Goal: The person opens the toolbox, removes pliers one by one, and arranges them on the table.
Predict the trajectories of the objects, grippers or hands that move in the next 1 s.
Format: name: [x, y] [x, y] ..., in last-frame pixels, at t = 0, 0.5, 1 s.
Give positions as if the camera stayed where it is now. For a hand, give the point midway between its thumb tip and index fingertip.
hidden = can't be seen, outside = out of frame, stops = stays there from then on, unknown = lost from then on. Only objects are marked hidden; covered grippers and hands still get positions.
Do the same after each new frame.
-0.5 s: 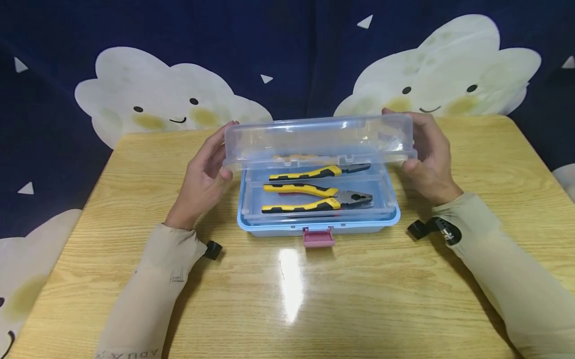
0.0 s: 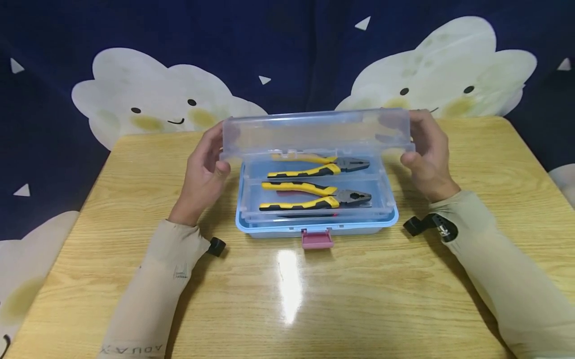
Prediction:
left hand: [233, 140] [232, 131] [234, 121]
right hand: [398, 135] [398, 124] [397, 115]

